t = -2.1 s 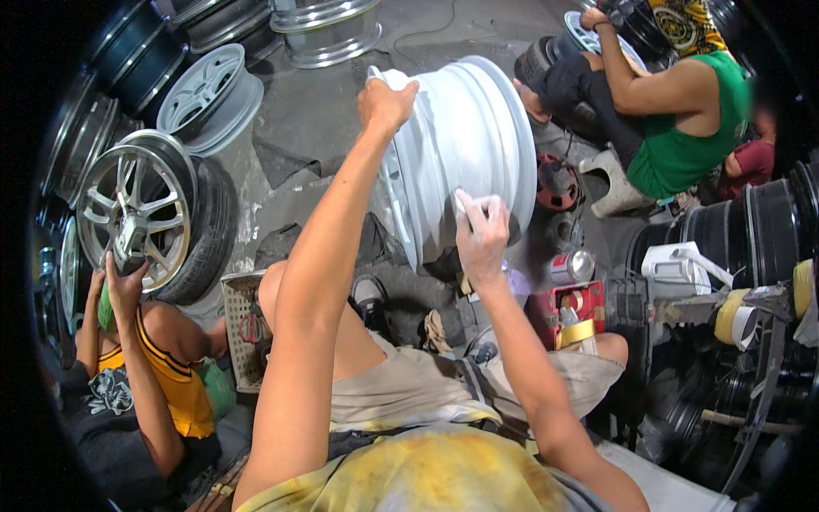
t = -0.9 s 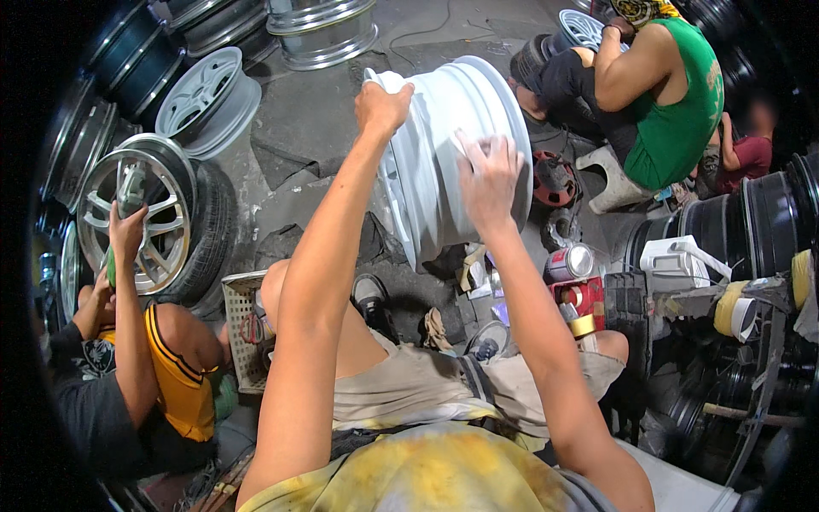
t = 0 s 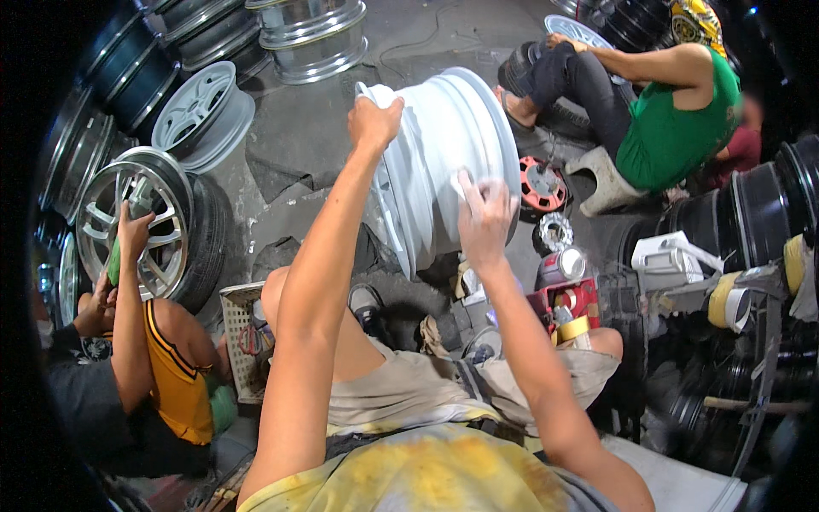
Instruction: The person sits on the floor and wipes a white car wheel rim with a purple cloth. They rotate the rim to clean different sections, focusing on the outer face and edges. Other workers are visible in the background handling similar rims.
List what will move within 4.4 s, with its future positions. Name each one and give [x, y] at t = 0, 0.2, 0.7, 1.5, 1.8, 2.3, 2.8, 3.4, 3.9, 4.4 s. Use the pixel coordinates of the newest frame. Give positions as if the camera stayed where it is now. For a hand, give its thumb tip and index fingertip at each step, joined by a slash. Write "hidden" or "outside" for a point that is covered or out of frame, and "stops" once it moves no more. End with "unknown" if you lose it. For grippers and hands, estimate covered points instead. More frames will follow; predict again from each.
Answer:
worn whitish sandpaper piece: [461, 183] [457, 145] [469, 207] [467, 178] [461, 219] [470, 199] [472, 176] [477, 211] [474, 247] [463, 182]
right hand: [463, 194]/[462, 171] [459, 158]/[456, 134] [476, 218]/[473, 193] [476, 186]/[470, 166] [467, 225]/[461, 206] [475, 210]/[471, 187] [480, 187]/[474, 165] [486, 223]/[480, 201] [482, 254]/[478, 234] [470, 192]/[465, 167]

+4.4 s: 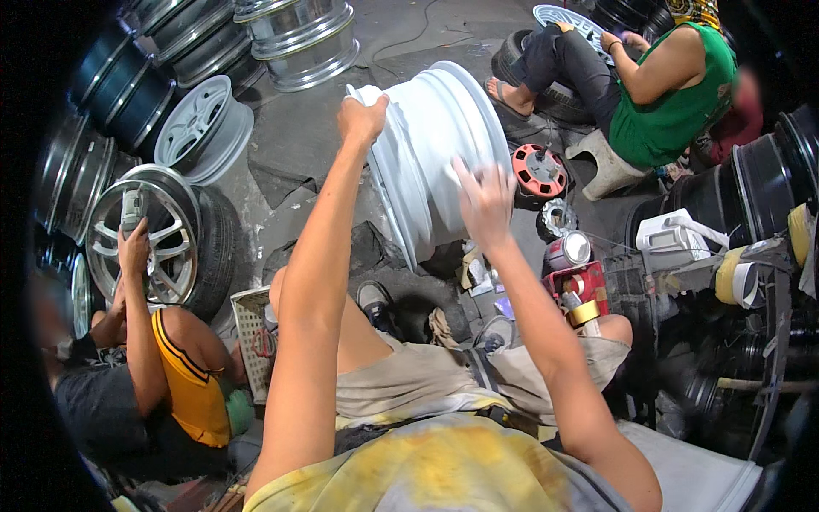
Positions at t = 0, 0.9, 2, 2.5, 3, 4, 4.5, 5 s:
worn whitish sandpaper piece: [457, 173] [435, 190] [443, 224] [444, 218] [437, 215] [454, 293] [484, 285] [490, 285]
left hand: [386, 95]/[358, 104] [378, 107]/[359, 114] [370, 110]/[365, 121] [372, 119]/[372, 126] [380, 105]/[363, 118] [411, 255]/[403, 250] [423, 261]/[403, 261] [455, 143]/[419, 99]
right hand: [465, 182]/[457, 157] [437, 191]/[432, 181] [437, 225]/[443, 216] [435, 215]/[437, 213] [429, 209]/[430, 200] [450, 296]/[457, 295] [475, 281]/[484, 281] [481, 281]/[489, 286]

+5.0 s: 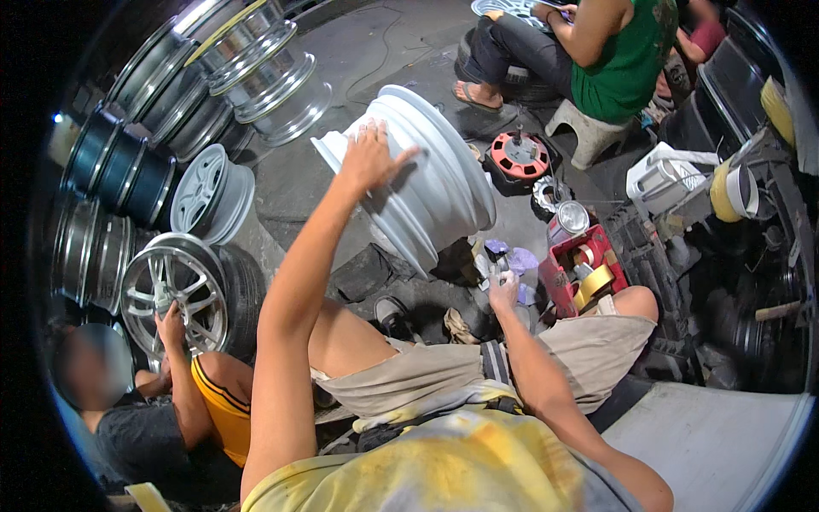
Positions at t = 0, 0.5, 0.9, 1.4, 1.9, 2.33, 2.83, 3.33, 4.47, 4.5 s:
white car wheel rim: [412, 175] [412, 176] [406, 165] [392, 166] [406, 173] [413, 180] [402, 168] [402, 168] [414, 177] [422, 177]
worn whitish sandpaper piece: [500, 276] [495, 278] [500, 279] [447, 155] [381, 119] [400, 167] [425, 192] [433, 149] [423, 125] [418, 107]
left hand: [416, 150]/[379, 120] [475, 264]/[473, 229] [440, 203]/[415, 158] [366, 174]/[361, 186] [412, 238]/[399, 239] [390, 247]/[398, 254] [374, 210]/[385, 221] [362, 195]/[376, 209] [387, 230]/[395, 241] [391, 233]/[398, 244]
right hand: [490, 274]/[500, 278] [487, 279]/[497, 280] [487, 274]/[498, 276] [447, 162]/[445, 145] [379, 123]/[385, 117] [401, 182]/[393, 164] [433, 195]/[420, 177] [429, 154]/[425, 138] [420, 125]/[423, 118] [418, 117]/[423, 113]

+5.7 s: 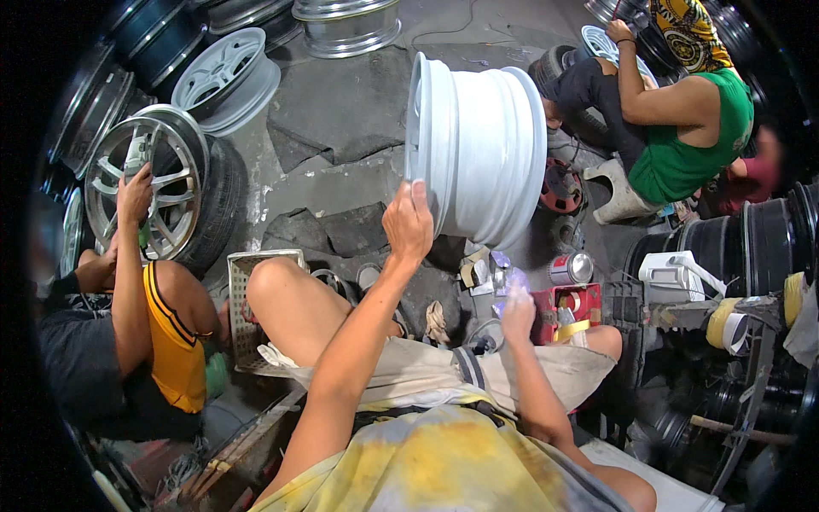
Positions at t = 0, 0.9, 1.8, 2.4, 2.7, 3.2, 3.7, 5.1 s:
white car wheel rim: [476, 151] [476, 165] [476, 152] [473, 152] [477, 156] [474, 147] [465, 146] [462, 125]
worn whitish sandpaper piece: [516, 289] [526, 92] [494, 249] [497, 96] [504, 120] [473, 245] [509, 221] [457, 306]
left hand: [418, 182]/[419, 192] [435, 85]/[420, 95] [434, 63]/[416, 71] [430, 74]/[419, 87] [436, 84]/[423, 97] [429, 59]/[410, 70] [442, 56]/[405, 48] [418, 39]/[399, 44]
right hand: [509, 285]/[510, 273] [529, 97]/[526, 90] [486, 266]/[488, 244] [492, 106]/[493, 90] [500, 135]/[499, 118] [463, 255]/[467, 240] [501, 233]/[503, 219] [460, 300]/[462, 302]

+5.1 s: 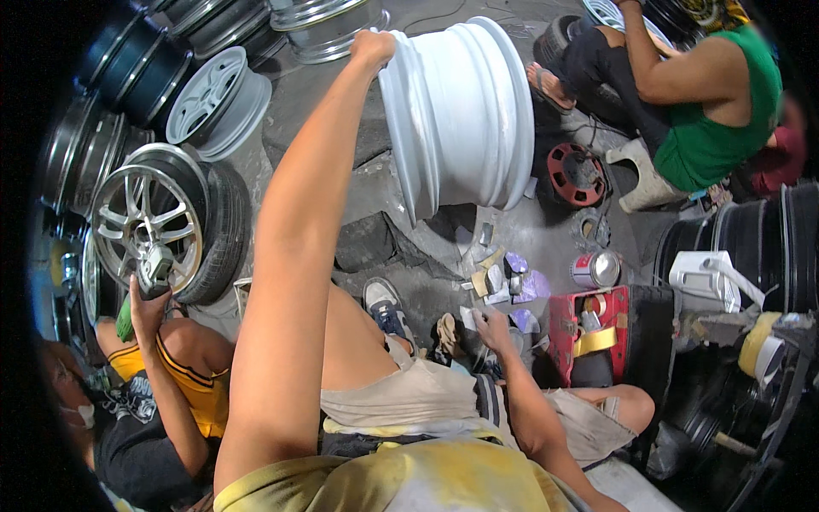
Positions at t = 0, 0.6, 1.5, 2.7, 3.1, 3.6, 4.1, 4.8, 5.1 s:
white car wheel rim: [456, 120] [465, 123] [471, 154] [479, 185] [480, 183] [477, 187] [472, 177] stops
worn whitish sandpaper piece: [471, 317] [474, 324] [490, 300] [475, 328] stops
larger purple sandpaper piece: [532, 284] [532, 284] [532, 284] [548, 283] [579, 254] [537, 287] [534, 282] [552, 288] [533, 284]
small purple sandpaper piece: [525, 320] [525, 320] [525, 320] [525, 320] [525, 320] [525, 320] [522, 314] [518, 281] [518, 281]
left hand: [387, 33]/[370, 42] [395, 31]/[382, 33] [400, 74]/[386, 82] [416, 95]/[447, 112] [412, 91]/[428, 116] [386, 101]/[391, 121] [357, 74]/[363, 87] [535, 203]/[511, 206] [535, 153]/[512, 163]
right hand: [475, 311]/[478, 311] [476, 318]/[480, 319] [483, 298]/[490, 287] [543, 278]/[545, 280] [589, 259]/[581, 260] [539, 285]/[537, 286] [518, 315]/[524, 318] [558, 288]/[571, 278] [532, 299]/[539, 290]

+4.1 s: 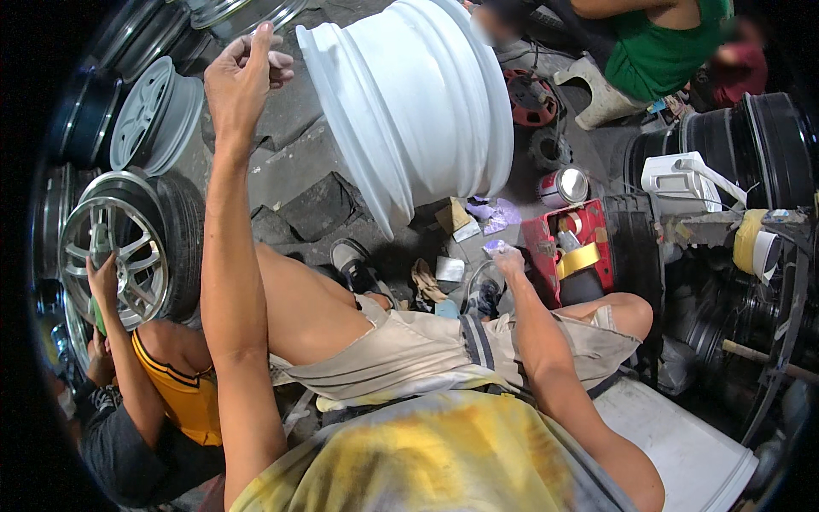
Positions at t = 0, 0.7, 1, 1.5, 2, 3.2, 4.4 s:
larger purple sandpaper piece: [503, 214] [520, 212] [501, 215] stops
small purple sandpaper piece: [496, 248] [484, 213] [484, 213] [515, 199] [570, 175] [574, 152] [573, 166]
left hand: [270, 30]/[280, 43] [472, 103]/[450, 116] [458, 48]/[439, 69] [441, 41]/[423, 58] [555, 166]/[541, 139] [547, 153]/[545, 144] [553, 151]/[546, 157]
right hand: [492, 249]/[500, 252] [526, 209]/[537, 197] [503, 229]/[508, 219] [492, 200]/[492, 197] [588, 188]/[583, 174] [558, 162]/[558, 160] [564, 171]/[568, 168]

